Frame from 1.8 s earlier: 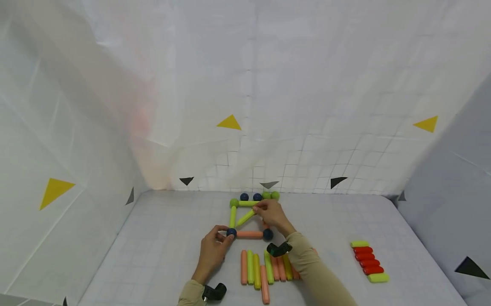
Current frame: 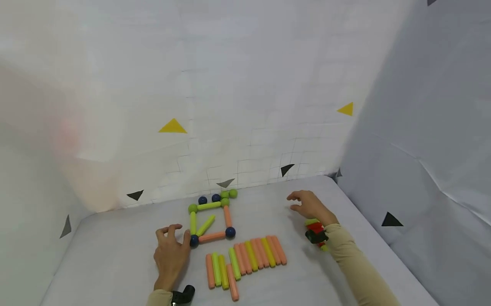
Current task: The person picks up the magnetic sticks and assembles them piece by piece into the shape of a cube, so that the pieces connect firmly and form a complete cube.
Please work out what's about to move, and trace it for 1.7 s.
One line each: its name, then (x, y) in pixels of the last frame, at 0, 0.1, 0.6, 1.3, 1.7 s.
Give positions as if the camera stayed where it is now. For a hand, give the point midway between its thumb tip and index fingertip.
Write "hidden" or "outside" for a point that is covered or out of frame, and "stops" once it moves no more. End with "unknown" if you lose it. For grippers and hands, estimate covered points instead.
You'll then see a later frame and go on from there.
left hand: (190, 230) (193, 227) (202, 222) (209, 227) (208, 228)
right hand: (294, 205) (299, 207) (301, 216) (312, 219) (312, 217)

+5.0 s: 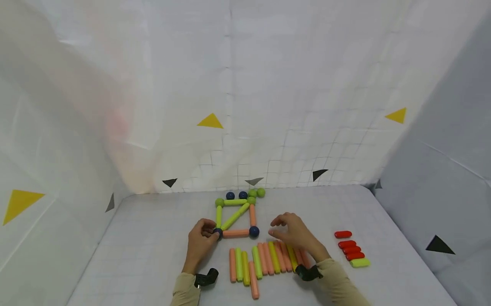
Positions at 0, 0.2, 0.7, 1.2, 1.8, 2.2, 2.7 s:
long pink magnetic stick: (232, 265) (232, 265) (232, 262) (227, 264) (236, 218) (223, 217) (220, 219)
right hand: (274, 231) (253, 258) (238, 265) (237, 273) (240, 223) (227, 219) (226, 222)

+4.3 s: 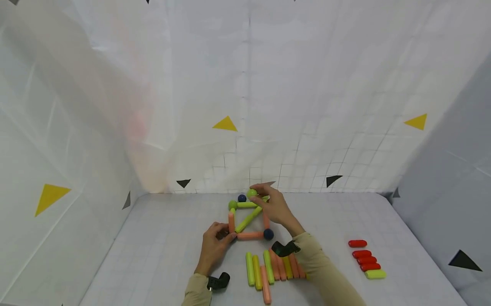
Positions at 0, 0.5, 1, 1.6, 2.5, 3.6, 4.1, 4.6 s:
green magnetic ball: (252, 194) (230, 210) stops
long lime-green magnetic stick: (250, 269) (250, 269) (250, 269) (248, 268) (256, 234) (251, 207) stops
left hand: (239, 231) (240, 231) (240, 231) (237, 219) (238, 208) (243, 207) (248, 209) (248, 210)
right hand: (256, 193) (233, 210) (242, 209) (250, 262) (262, 223) (266, 204) (272, 203) (277, 201)

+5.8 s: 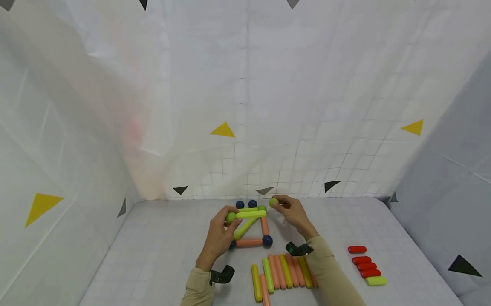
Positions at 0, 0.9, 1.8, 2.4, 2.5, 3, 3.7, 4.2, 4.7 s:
green magnetic ball: (274, 202) (272, 213) stops
long yellow magnetic stick: (256, 283) (256, 283) (256, 283) (256, 283) (256, 283) (258, 251) (268, 229) stops
right hand: (278, 201) (276, 213) (274, 228) (255, 277) (256, 276) (261, 245) (271, 226) (271, 231) (271, 237)

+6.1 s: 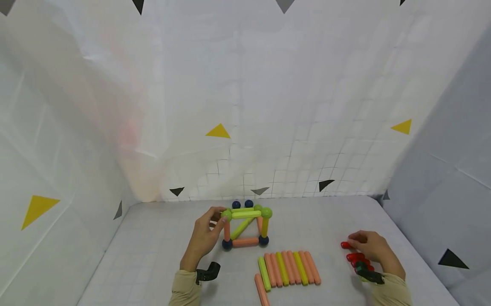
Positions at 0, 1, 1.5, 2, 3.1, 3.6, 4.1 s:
short red magnetic stick: (348, 245) (296, 217) (243, 230) (236, 224) stops
right hand: (354, 240) (302, 218) (248, 231) (241, 226) (261, 263) (257, 282) (253, 286)

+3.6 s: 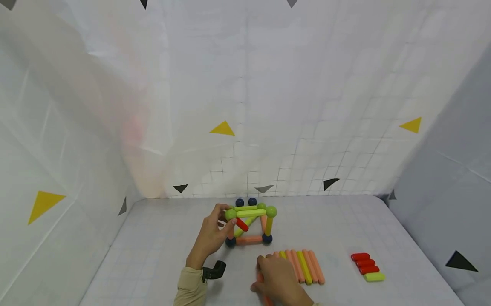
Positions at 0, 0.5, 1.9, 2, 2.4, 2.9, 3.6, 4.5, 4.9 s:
long pink magnetic stick: (264, 290) (258, 286) (254, 235) stops
right hand: (260, 281) (257, 284) (255, 232) (255, 232) (254, 231) (253, 229) (249, 227) (274, 216) (267, 233)

